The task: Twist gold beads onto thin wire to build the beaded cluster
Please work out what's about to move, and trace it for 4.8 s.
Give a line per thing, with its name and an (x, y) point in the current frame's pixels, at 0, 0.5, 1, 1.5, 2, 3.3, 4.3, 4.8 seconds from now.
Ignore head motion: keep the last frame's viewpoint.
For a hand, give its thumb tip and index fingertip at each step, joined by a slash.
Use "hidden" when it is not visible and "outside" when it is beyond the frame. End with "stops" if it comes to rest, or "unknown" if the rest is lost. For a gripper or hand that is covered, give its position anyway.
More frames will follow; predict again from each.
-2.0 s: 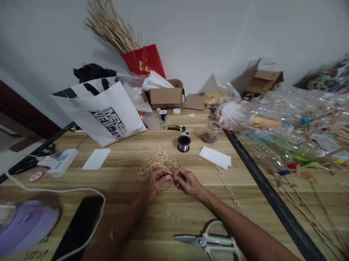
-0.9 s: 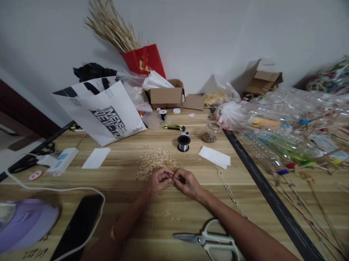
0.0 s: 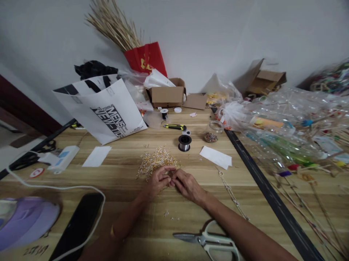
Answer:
left hand: (174, 179)/(175, 169) (175, 181)/(176, 171) (175, 182)/(174, 175) (174, 181)/(173, 181) (173, 178)/(171, 177) stops

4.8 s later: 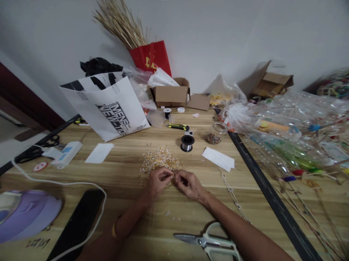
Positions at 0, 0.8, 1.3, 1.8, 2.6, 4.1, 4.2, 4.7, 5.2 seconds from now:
left hand: (172, 177)/(173, 176) (175, 179)/(175, 178) (174, 177)/(174, 177) (171, 173)/(170, 173) (171, 172)/(170, 172) (181, 176)/(181, 175) (181, 176)/(181, 175) (183, 177)/(179, 179) (178, 172)/(176, 176)
right hand: (178, 182)/(177, 184) (177, 180)/(178, 183) (176, 180)/(176, 183) (179, 175)/(175, 177) (180, 173)/(177, 174) (179, 175)/(179, 178) (179, 175)/(180, 178) (180, 173)/(181, 176) (180, 172)/(181, 176)

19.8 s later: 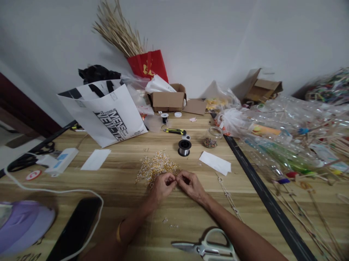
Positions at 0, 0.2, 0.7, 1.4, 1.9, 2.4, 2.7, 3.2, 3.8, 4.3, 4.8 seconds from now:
left hand: (176, 183)/(176, 184) (177, 181)/(176, 183) (176, 177)/(175, 178) (176, 180)/(173, 178) (174, 178)/(174, 180) (175, 177)/(174, 177) (172, 173)/(172, 174) (173, 175)/(173, 176) (175, 181)/(176, 180) stops

